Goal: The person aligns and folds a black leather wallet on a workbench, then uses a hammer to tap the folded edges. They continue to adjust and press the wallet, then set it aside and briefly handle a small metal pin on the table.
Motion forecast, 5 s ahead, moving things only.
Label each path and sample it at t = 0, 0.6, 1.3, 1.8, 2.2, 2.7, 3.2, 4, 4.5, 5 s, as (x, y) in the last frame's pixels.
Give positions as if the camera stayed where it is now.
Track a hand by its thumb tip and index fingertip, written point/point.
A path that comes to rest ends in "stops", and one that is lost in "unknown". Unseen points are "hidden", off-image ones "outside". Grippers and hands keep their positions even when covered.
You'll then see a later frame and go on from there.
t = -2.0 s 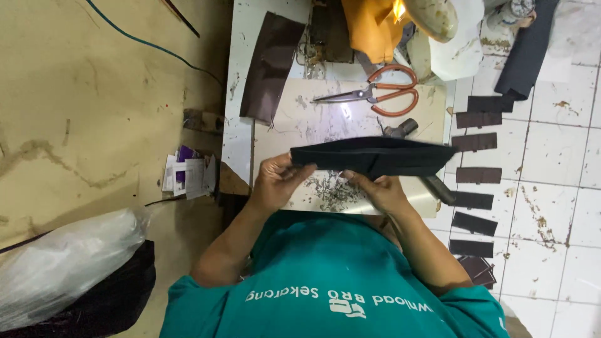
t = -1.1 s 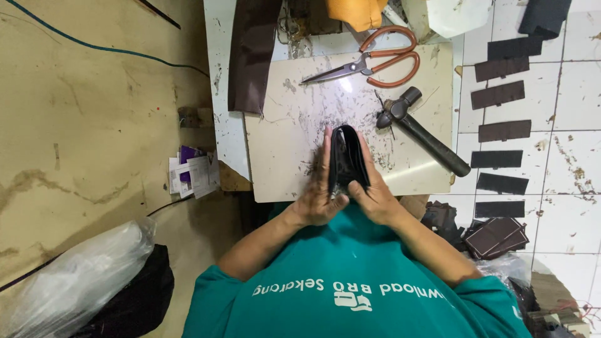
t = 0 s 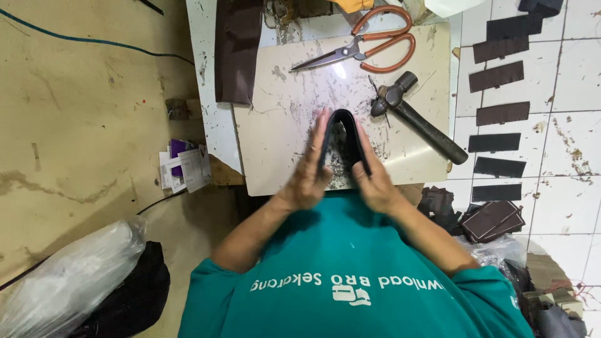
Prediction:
black leather wallet: (342, 141) (350, 145) (351, 148) (352, 146) (349, 146) (352, 147) (356, 148) (330, 147) (320, 151) (320, 142)
left hand: (330, 170)/(325, 116) (364, 210)/(338, 126) (369, 221)/(340, 130) (367, 211)/(330, 124) (370, 213)/(336, 119) (374, 219)/(340, 119) (372, 206)/(347, 123) (283, 145)/(276, 137) (270, 145)/(258, 143) (262, 142)/(261, 136)
right hand: (358, 162)/(359, 123) (340, 193)/(358, 128) (336, 200)/(359, 136) (346, 192)/(377, 118) (341, 194)/(360, 118) (340, 195)/(364, 120) (339, 198)/(368, 122) (364, 135)/(372, 127) (371, 138)/(372, 134) (377, 128)/(378, 121)

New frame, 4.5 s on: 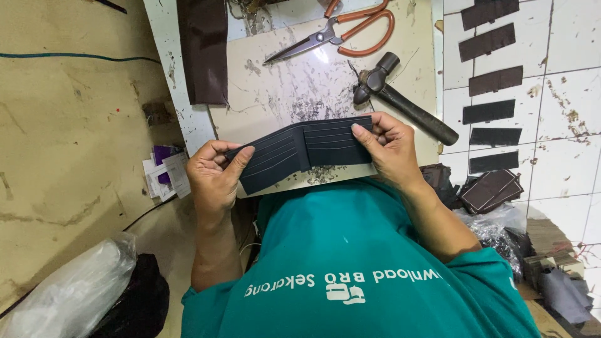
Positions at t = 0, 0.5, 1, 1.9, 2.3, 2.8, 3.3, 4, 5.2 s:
black leather wallet: (303, 147) (304, 138) (299, 139) (270, 144) (268, 143) (269, 143) (270, 144) (280, 133) (271, 101)
ball-peen hammer: (406, 103) (406, 103) (406, 103) (395, 98) (367, 137) (359, 136) (361, 154) (406, 133) (350, 151)
left hand: (250, 148)/(237, 146) (243, 145)/(240, 138) (243, 146)/(239, 146) (329, 141)/(325, 129) (324, 140)/(326, 130) (325, 144)/(325, 135) (315, 142)/(312, 122) (288, 118)/(274, 108) (305, 131)/(306, 108)
right hand: (356, 128)/(356, 124) (361, 116)/(363, 109) (362, 124)/(363, 122) (379, 101)/(387, 80) (359, 140)/(354, 118) (356, 141)/(351, 116) (361, 163)/(354, 140) (402, 141)/(403, 122) (345, 159)/(337, 135)

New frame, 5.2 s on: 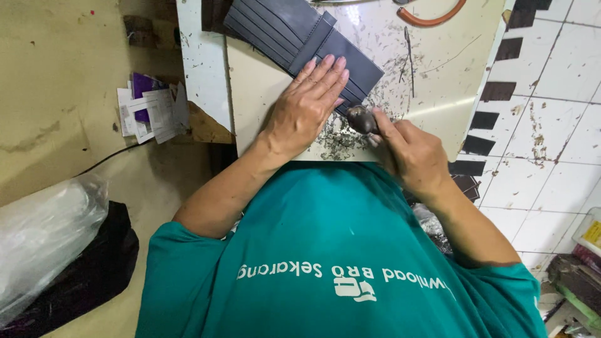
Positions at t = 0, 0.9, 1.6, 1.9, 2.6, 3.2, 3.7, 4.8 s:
black leather wallet: (306, 52) (310, 42) (309, 44) (308, 45) (308, 53) (284, 58) (285, 101) outside
ball-peen hammer: (377, 131) (396, 104) (375, 67) (360, 48) (424, 86) (439, 89) (435, 88) (445, 91)
left hand: (338, 98)/(348, 72) (344, 103)/(353, 78) (352, 107)/(362, 80) (352, 108)/(354, 86) (258, 63)/(193, 46) (251, 71)/(245, 71) (237, 105)/(231, 94) (396, 137)/(408, 94)
right hand: (374, 139)/(376, 111) (397, 109)/(398, 86) (375, 70)/(376, 38) (356, 54)/(357, 19) (419, 94)/(429, 68) (427, 84)/(447, 63) (418, 93)/(447, 66) outside

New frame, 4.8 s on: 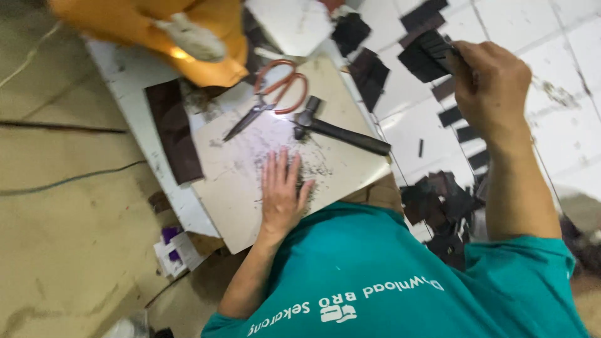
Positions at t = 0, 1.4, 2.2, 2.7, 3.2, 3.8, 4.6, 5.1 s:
ball-peen hammer: (338, 132) (338, 132) (334, 123) (322, 146) (334, 120) (328, 113) (322, 114) (322, 115)
left hand: (313, 182)/(296, 153) (273, 217)/(277, 208) (305, 158)/(302, 140) (295, 146)/(278, 122) (309, 166)/(310, 169) (300, 161)/(301, 160) (292, 138)/(297, 139) (303, 144)/(299, 141)
right hand: (454, 56)/(448, 51) (275, 223)/(254, 195) (329, 129)/(324, 122) (320, 148)/(312, 142) (330, 132)/(328, 118) (321, 121)/(325, 104) stops

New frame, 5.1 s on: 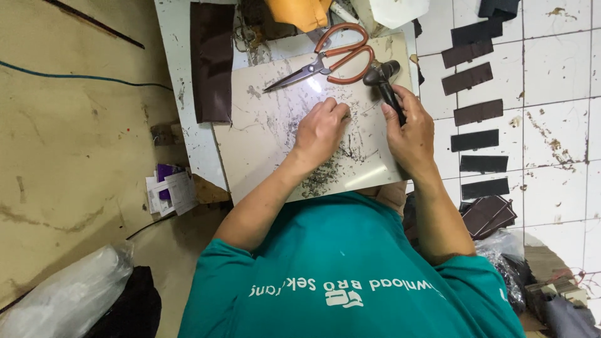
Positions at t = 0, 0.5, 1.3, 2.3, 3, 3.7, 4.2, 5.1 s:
left hand: (350, 123)/(348, 118) (327, 118)/(344, 111) (332, 113)/(340, 112) (337, 109)/(341, 114) (327, 112)/(340, 110) (332, 109)/(342, 106) (341, 113)/(341, 109) (331, 104)/(341, 106)
right hand: (384, 103)/(393, 87) (384, 103)/(393, 85) (384, 101)/(391, 83) (358, 113)/(358, 113) (368, 113)/(367, 112) (376, 110)/(381, 105) (364, 115)/(369, 109) (364, 114)/(368, 109)

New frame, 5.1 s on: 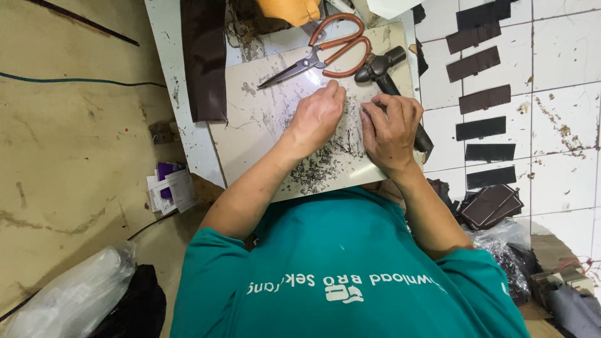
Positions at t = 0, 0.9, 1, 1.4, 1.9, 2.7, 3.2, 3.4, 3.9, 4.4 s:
left hand: (327, 100)/(338, 102) (336, 111)/(341, 110) (329, 103)/(337, 103) (322, 106)/(336, 104) (330, 103)/(338, 106) (338, 105)/(342, 110) (331, 104)/(341, 107) (318, 110)/(337, 105) (325, 101)/(330, 105) (326, 125)/(326, 127)
right hand: (361, 111)/(365, 105) (363, 111)/(366, 106) (363, 111)/(367, 106) (360, 112)/(363, 104) (340, 103)/(345, 101) (368, 96)/(368, 102) (372, 95)/(363, 99) (359, 101)/(355, 101) (349, 117)/(355, 116) (349, 139)/(355, 137)

